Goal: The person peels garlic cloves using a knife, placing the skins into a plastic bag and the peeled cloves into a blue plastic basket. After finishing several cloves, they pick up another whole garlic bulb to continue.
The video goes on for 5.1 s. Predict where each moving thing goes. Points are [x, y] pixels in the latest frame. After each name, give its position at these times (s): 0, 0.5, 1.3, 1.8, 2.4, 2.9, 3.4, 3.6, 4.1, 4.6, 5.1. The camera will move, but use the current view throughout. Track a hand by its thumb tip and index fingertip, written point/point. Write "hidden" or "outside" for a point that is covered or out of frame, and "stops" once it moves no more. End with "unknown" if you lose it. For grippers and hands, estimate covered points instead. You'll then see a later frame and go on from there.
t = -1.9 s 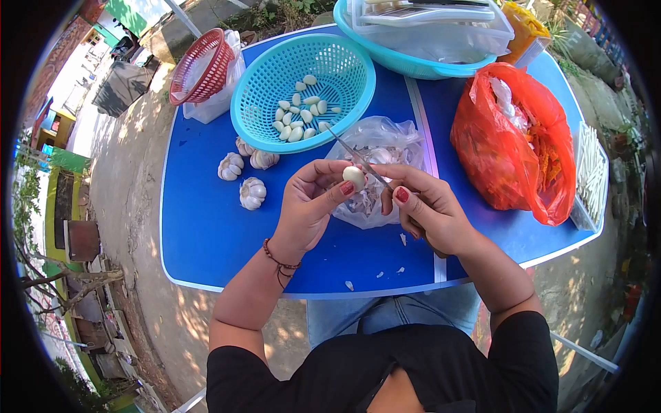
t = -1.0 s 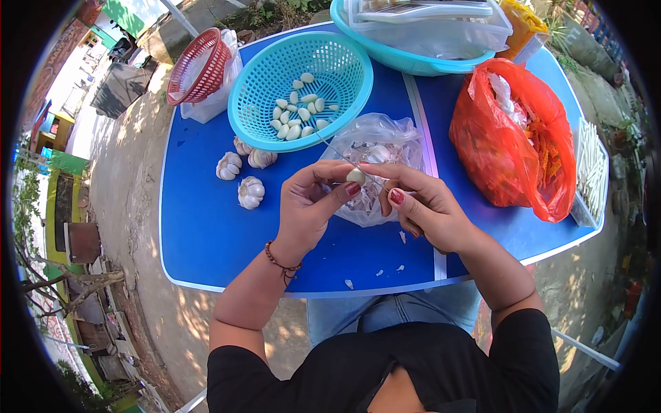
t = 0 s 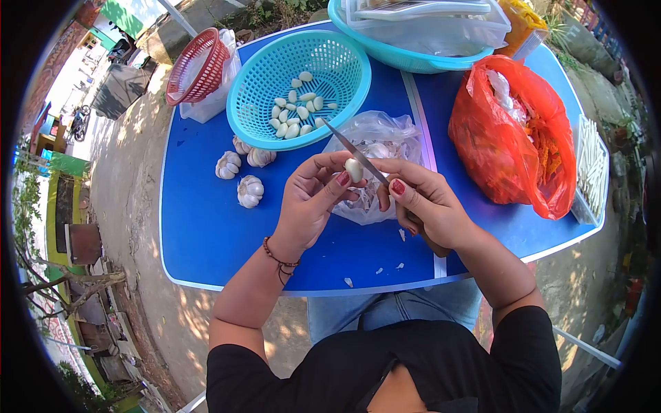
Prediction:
plump garlic clove: [353, 169] [350, 171] [352, 171] [351, 174] [349, 168] [355, 167] [357, 175] [359, 178] [364, 180] [363, 175] [374, 190]
left hand: [345, 177]/[350, 158] [351, 184]/[346, 164] [351, 185]/[347, 163] [352, 188]/[347, 164] [340, 176]/[346, 151] [340, 175]/[349, 154] [347, 181]/[353, 161] [349, 184]/[354, 165] [354, 187]/[360, 167] [354, 185]/[357, 165] [363, 203]/[372, 184]
right hand: [396, 183]/[370, 161] [391, 193]/[366, 165] [392, 192]/[368, 172] [390, 192]/[366, 170] [397, 176]/[382, 167] [398, 178]/[377, 156] [398, 176]/[379, 174] [398, 175]/[380, 171] [398, 175]/[379, 167] [399, 175]/[382, 178] [400, 174]/[387, 172]

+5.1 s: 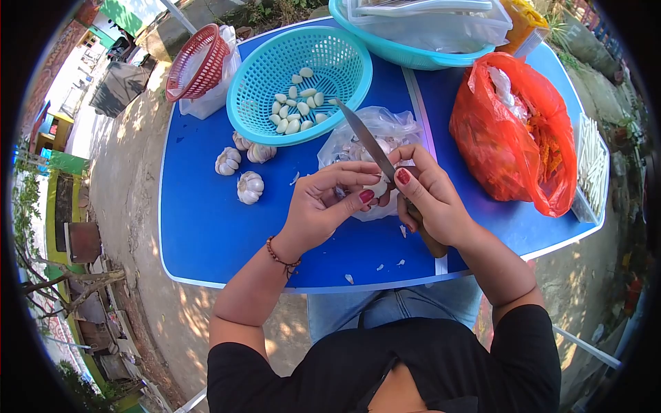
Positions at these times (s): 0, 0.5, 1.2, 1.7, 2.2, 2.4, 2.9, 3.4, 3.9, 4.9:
kitchen knife: [384, 163] [389, 162] [398, 161] [410, 150] [342, 101] [347, 92] [374, 146] [380, 164] [382, 173] [379, 173]
plump garlic clove: [376, 186] [372, 183] [382, 188] [387, 176] [322, 117] hidden hidden hidden hidden hidden
slender garlic clove: hidden hidden hidden hidden hidden hidden hidden hidden [373, 186] [352, 152]
partial garlic bulb: [376, 151] [376, 151] [376, 151] [376, 151] hidden hidden hidden [371, 177] [384, 186] hidden
left hand: [364, 198]/[374, 180] [363, 194]/[372, 168] [364, 199]/[362, 177] [354, 188]/[357, 173] [307, 148]/[307, 136] [305, 148]/[306, 134] [359, 188]/[368, 179] [369, 193]/[362, 167] [362, 195]/[369, 177] [346, 177]/[349, 145]
right hand: [402, 169]/[389, 168] [404, 166]/[389, 160] [388, 191]/[387, 187] [393, 178]/[391, 172] [328, 121]/[329, 112] [338, 116]/[335, 99] [389, 170]/[387, 149] [386, 189]/[382, 157] [393, 198]/[379, 168] [389, 192]/[387, 151]

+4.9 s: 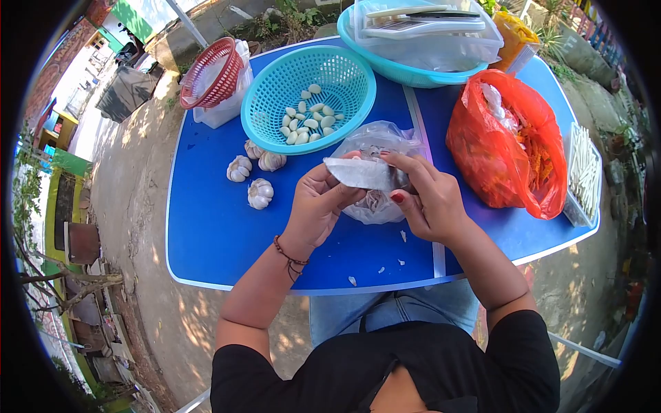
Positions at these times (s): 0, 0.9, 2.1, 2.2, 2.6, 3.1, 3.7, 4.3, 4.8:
kitchen knife: [382, 178] [366, 187] [378, 189] [372, 194] [368, 190] [381, 176] [373, 189] [382, 169] [374, 186]
slender garlic clove: [358, 160] [360, 171] [359, 173] [359, 174] [359, 172] [365, 183] [360, 178] [368, 187] [362, 180]
left hand: [353, 181]/[355, 154] [353, 185]/[358, 162] [360, 188]/[360, 163] [358, 189]/[359, 165] [359, 188]/[362, 160] [358, 190]/[367, 174] [358, 191]/[352, 169] [364, 195]/[364, 176] [361, 193]/[357, 176]
right hand: [391, 195]/[389, 158] [383, 202]/[376, 177] [388, 204]/[389, 170] [385, 210]/[383, 173] [388, 205]/[377, 179] [395, 189]/[384, 164] [390, 201]/[375, 174] [400, 183]/[384, 160] [394, 198]/[372, 174]

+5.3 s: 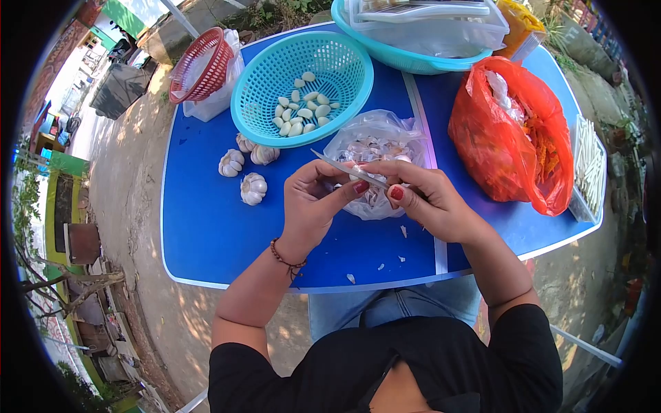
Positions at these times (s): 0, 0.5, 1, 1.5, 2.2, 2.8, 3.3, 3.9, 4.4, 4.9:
kitchen knife: [373, 181] [368, 180] [364, 190] [368, 178] [370, 174] [366, 190] [377, 174] [364, 185] [371, 172] [391, 163]
slender garlic clove: [357, 174] [358, 175] [358, 176] [358, 179] [359, 182] [349, 199] [357, 180] [356, 171] [356, 164] [360, 178]
left hand: [359, 187]/[350, 172] [360, 189]/[354, 170] [359, 192]/[352, 167] [357, 192]/[355, 170] [362, 195]/[355, 169] [348, 218]/[355, 195] [361, 192]/[360, 167] [356, 194]/[354, 169] [354, 178]/[353, 157] [361, 197]/[355, 166]
right hand: [392, 190]/[368, 165] [389, 195]/[371, 165] [388, 206]/[370, 167] [392, 192]/[374, 167] [393, 189]/[376, 159] [391, 201]/[369, 179] [394, 189]/[392, 157] [389, 199]/[373, 174] [391, 188]/[376, 165] [401, 176]/[385, 157]

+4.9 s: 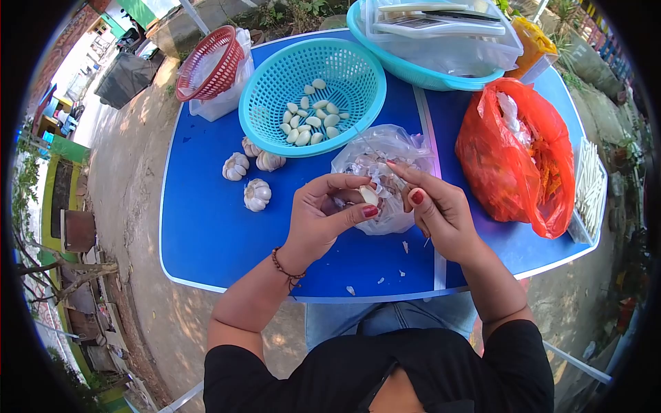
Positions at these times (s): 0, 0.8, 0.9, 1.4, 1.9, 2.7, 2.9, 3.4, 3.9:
kitchen knife: [401, 182] [376, 204] [376, 204] [404, 168] [393, 184] [380, 198] [396, 180] [406, 170] [377, 205]
slender garlic clove: [369, 195] [364, 195] [363, 195] [359, 195] [365, 193] [369, 202] [367, 199] [360, 185] hidden
left hand: [368, 213]/[364, 182] [369, 213]/[368, 188] [368, 213]/[367, 190] [362, 209]/[352, 192] [368, 210]/[364, 189] [370, 213]/[363, 189] [370, 212]/[363, 189] [361, 201]/[356, 174] [369, 210]/[365, 188]
right hand: [410, 196]/[395, 175] [394, 222]/[381, 191] [393, 220]/[380, 191] [420, 185]/[402, 169] [406, 202]/[397, 179] [398, 215]/[384, 186] [411, 195]/[395, 174] [418, 187]/[402, 171] [394, 222]/[383, 187]

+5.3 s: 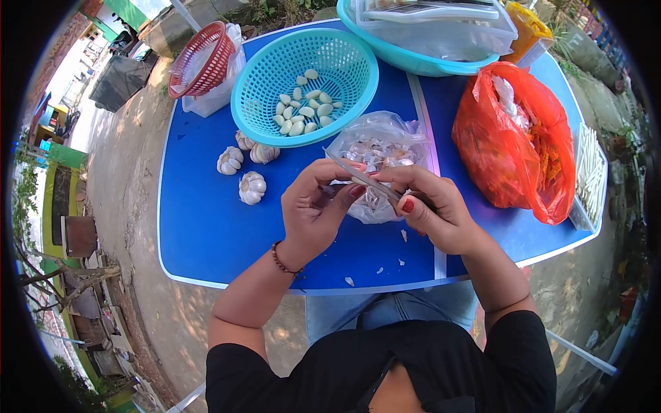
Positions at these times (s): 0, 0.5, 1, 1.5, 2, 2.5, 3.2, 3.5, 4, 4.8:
kitchen knife: [379, 187] [375, 186] [380, 179] [384, 176] [410, 147] [369, 197] [371, 175] [380, 163] [372, 197] [373, 192]
left hand: [356, 191]/[355, 171] [355, 188]/[353, 168] [352, 180]/[359, 162] [348, 180]/[353, 154] [351, 183]/[355, 153] [347, 181]/[353, 157] [350, 186]/[359, 167] [354, 188]/[364, 169] [360, 197]/[350, 169] [364, 205]/[344, 182]
right hand: [401, 206]/[379, 176] [398, 204]/[378, 176] [401, 192]/[377, 172] [402, 187]/[379, 168] [422, 161]/[404, 147] [387, 215]/[382, 163] [395, 195]/[384, 161] [401, 183]/[393, 152] [393, 210]/[376, 169] [398, 203]/[367, 179]

